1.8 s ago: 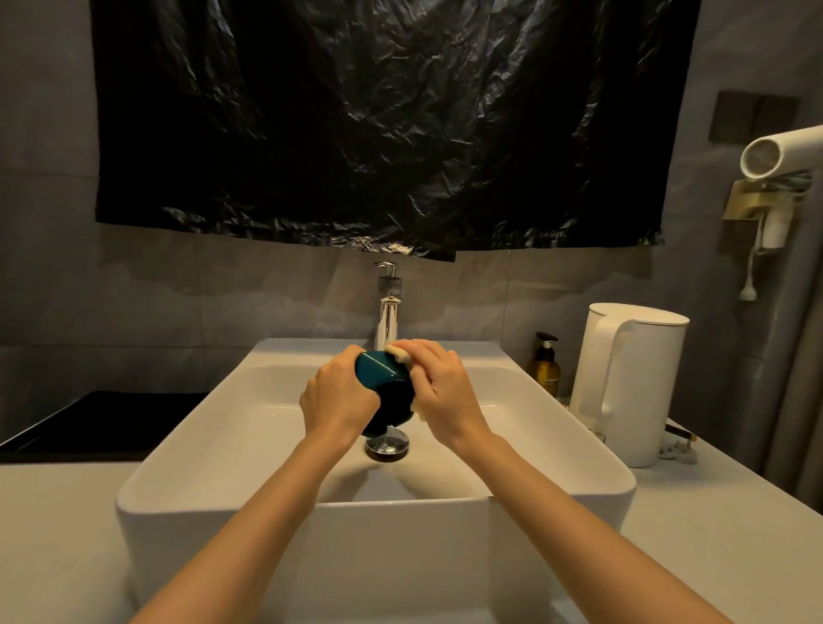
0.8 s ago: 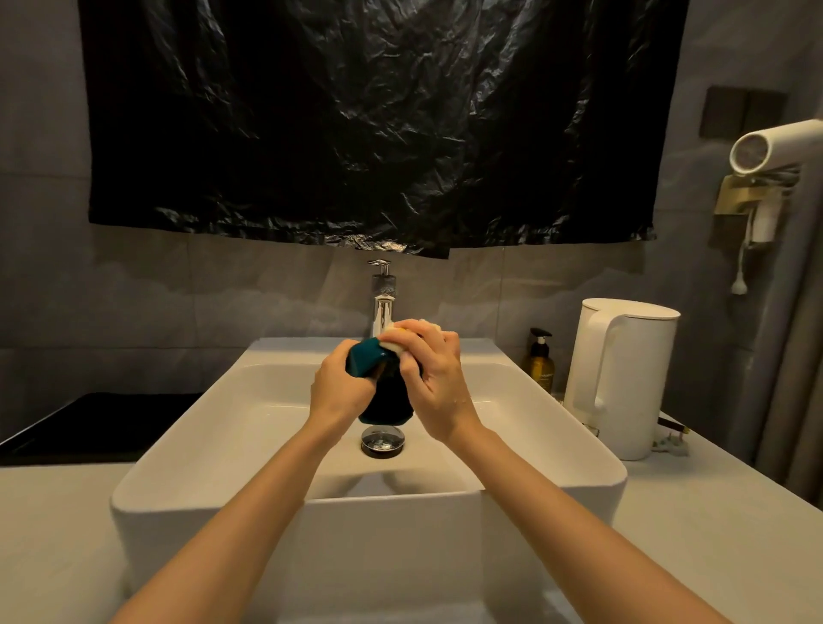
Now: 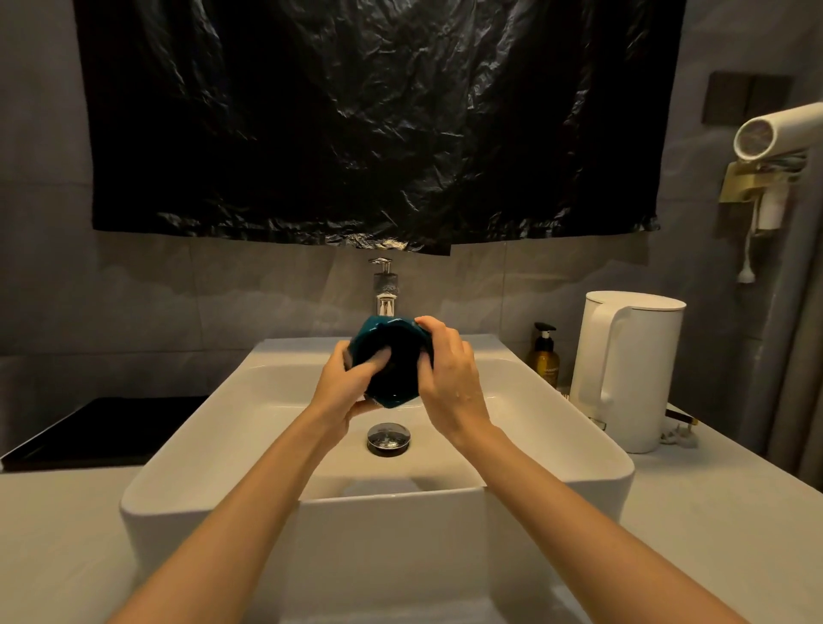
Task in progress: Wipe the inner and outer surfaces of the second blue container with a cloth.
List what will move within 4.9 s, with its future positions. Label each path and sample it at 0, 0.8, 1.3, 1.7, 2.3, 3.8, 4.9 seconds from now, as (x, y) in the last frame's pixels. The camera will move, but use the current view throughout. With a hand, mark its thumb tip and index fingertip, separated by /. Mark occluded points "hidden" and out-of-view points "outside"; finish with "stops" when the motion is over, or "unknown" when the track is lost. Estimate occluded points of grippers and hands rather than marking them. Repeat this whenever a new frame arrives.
dark teal faceted ceramic container: (391, 362) (385, 377) (382, 386) (374, 365) (395, 375) (370, 377) (397, 371)
left hand: (387, 351)/(377, 345) (372, 381)/(367, 360) (377, 372)/(372, 362) (366, 365)/(359, 346) (386, 373)/(376, 355) (358, 368)/(358, 362) (379, 366)/(377, 354)
right hand: (420, 347)/(416, 317) (411, 367)/(398, 330) (390, 383)/(375, 353) (401, 362)/(387, 325) (419, 356)/(418, 327) (396, 369)/(380, 334) (417, 355)/(414, 326)

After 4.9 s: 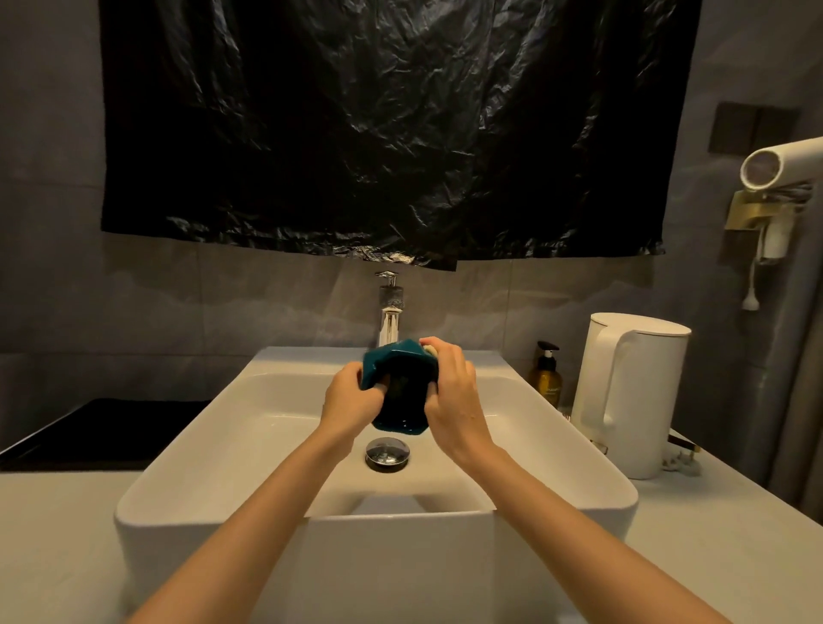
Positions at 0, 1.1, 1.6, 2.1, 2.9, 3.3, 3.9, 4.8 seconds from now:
dark teal faceted ceramic container: (400, 386) (371, 375) (393, 371) (427, 371) (370, 387) (362, 381) (398, 407) (417, 403)
small pale yellow cloth: (431, 350) (411, 355) (414, 423) (464, 341) (394, 374) (383, 386) (400, 361) (448, 399)
left hand: (381, 380)/(380, 368) (360, 368)/(348, 359) (379, 363)/(369, 351) (402, 356)/(398, 371) (357, 363)/(365, 364) (349, 365)/(359, 365) (407, 390)/(406, 379) (425, 408)/(424, 376)
right hand: (420, 371)/(419, 342) (394, 385)/(399, 342) (405, 383)/(413, 343) (448, 365)/(457, 336) (400, 381)/(388, 346) (380, 406)/(374, 387) (409, 376)/(387, 367) (446, 353)/(427, 355)

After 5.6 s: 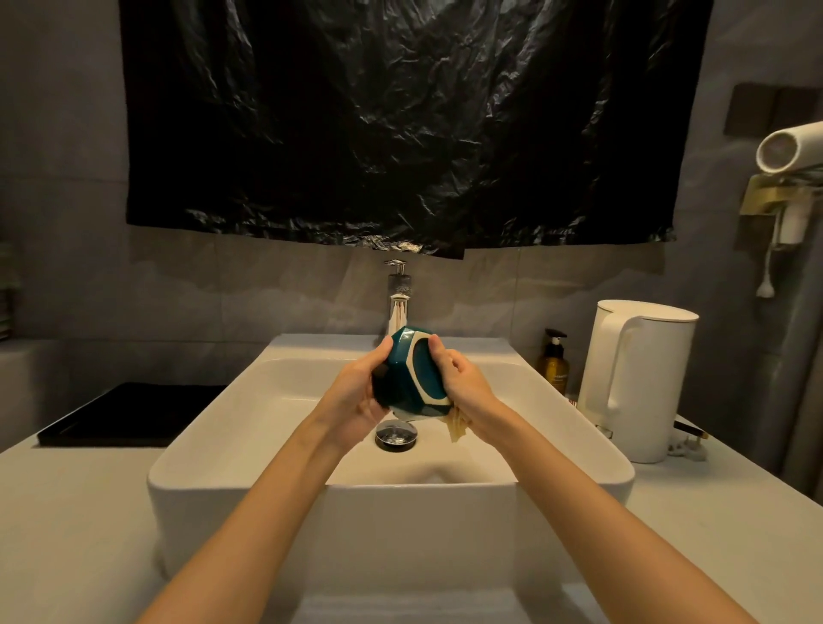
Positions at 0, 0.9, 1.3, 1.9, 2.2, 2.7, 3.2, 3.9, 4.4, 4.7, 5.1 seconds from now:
dark teal faceted ceramic container: (413, 373) (384, 390) (387, 392) (383, 381) (372, 370) (345, 360) (366, 380) (388, 384) (373, 380) (382, 381) (368, 385)
small pale yellow cloth: (457, 417) (408, 348) (406, 347) (414, 350) (429, 391) (412, 392) (384, 370) (424, 373) (402, 378) (409, 356) (409, 399)
left hand: (394, 339)/(415, 345) (375, 344)/(389, 361) (376, 343)/(391, 364) (359, 343)/(382, 356) (343, 339)/(368, 347) (312, 339)/(330, 346) (346, 346)/(363, 359) (371, 348)/(391, 361) (356, 344)/(375, 358) (364, 348)/(384, 359) (348, 351)/(362, 365)
right hand: (431, 335)/(420, 355) (402, 359)/(391, 334) (406, 356)/(396, 336) (412, 352)/(404, 332) (415, 353)/(407, 334) (386, 385)/(385, 364) (377, 384)/(367, 368) (411, 355)/(404, 337) (393, 384)/(385, 369) (402, 362)/(396, 347) (390, 388)/(381, 376)

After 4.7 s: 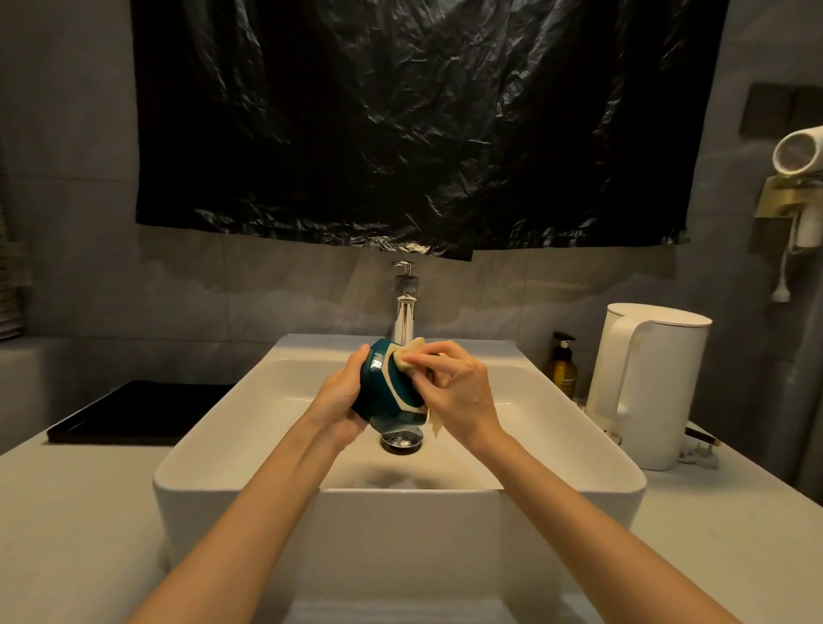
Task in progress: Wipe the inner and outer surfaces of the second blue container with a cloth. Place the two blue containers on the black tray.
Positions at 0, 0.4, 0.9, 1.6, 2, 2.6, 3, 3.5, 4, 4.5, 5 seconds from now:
dark teal faceted ceramic container: (388, 383) (374, 387) (382, 390) (419, 373) (483, 382) (575, 491) (511, 547) (173, 612) outside outside outside
small pale yellow cloth: (415, 359) (415, 403) (420, 403) (475, 399) (632, 361) outside outside outside hidden hidden hidden
left hand: (370, 351)/(390, 362) (354, 353)/(368, 367) (362, 354)/(380, 368) (396, 336)/(422, 351) (457, 334)/(488, 349) (622, 450)/(626, 461) outside outside outside outside outside
right hand: (408, 365)/(403, 350) (396, 391)/(387, 378) (397, 383)/(391, 375) (442, 388)/(439, 382) (621, 353)/(618, 343) (723, 599)/(706, 551) outside/(543, 504) outside outside outside (8, 600)/outside

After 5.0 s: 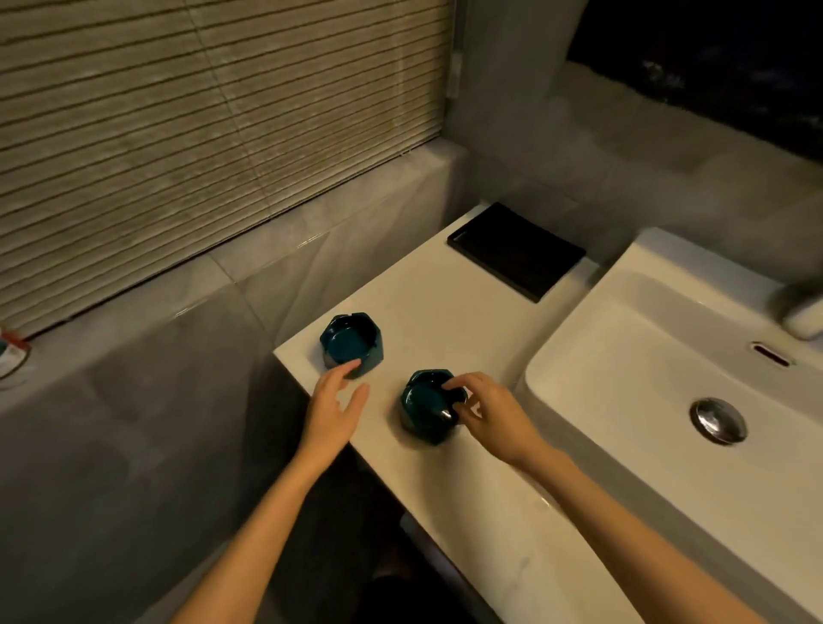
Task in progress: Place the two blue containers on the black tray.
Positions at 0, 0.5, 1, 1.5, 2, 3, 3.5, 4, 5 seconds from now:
dark teal faceted ceramic container: (432, 405) (437, 414) (437, 414) (437, 414) (437, 414) (437, 414) (437, 414) (436, 413) (521, 273)
dark teal faceted ceramic container: (351, 344) (351, 346) (361, 341) (429, 264) (484, 236) (500, 224) stops
left hand: (364, 386)/(360, 361) (334, 335)/(325, 327) (335, 336)/(338, 321) (393, 255)/(402, 241) (454, 227)/(462, 219) (479, 218)/(484, 204) (447, 231)/(461, 222) (406, 360)/(424, 356) (489, 255)/(500, 249)
right hand: (457, 405)/(443, 388) (375, 338)/(390, 336) (377, 342)/(387, 340) (444, 268)/(448, 268) (501, 238)/(504, 242) (517, 222)/(520, 237) (497, 255)/(495, 252) (449, 402)/(470, 399) (536, 275)/(541, 277)

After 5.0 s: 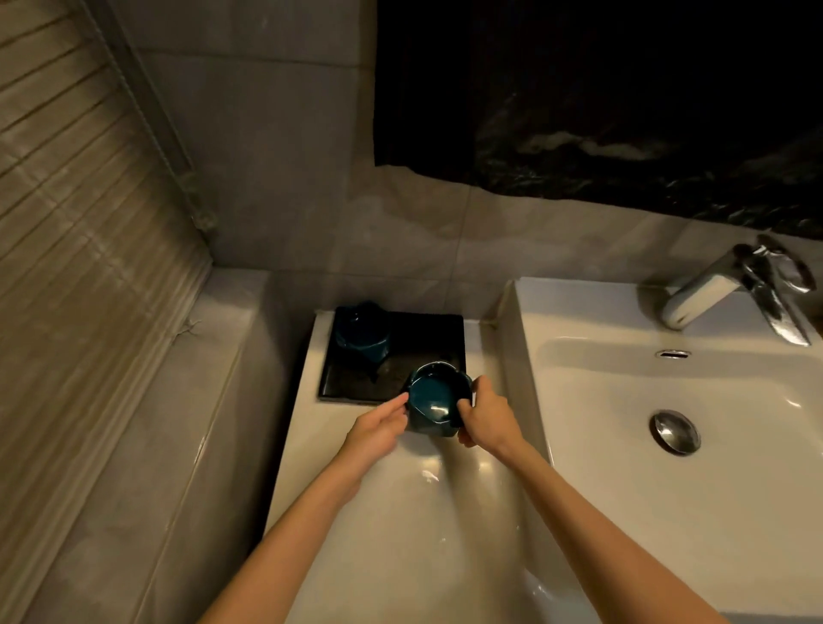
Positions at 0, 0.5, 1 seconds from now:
dark teal faceted ceramic container: (438, 398) (432, 350) (432, 336)
left hand: (406, 417)/(405, 392) (409, 369)/(402, 341) (412, 351)/(403, 326)
right hand: (464, 401)/(468, 397) (452, 353)/(456, 352) (445, 337)/(458, 338)

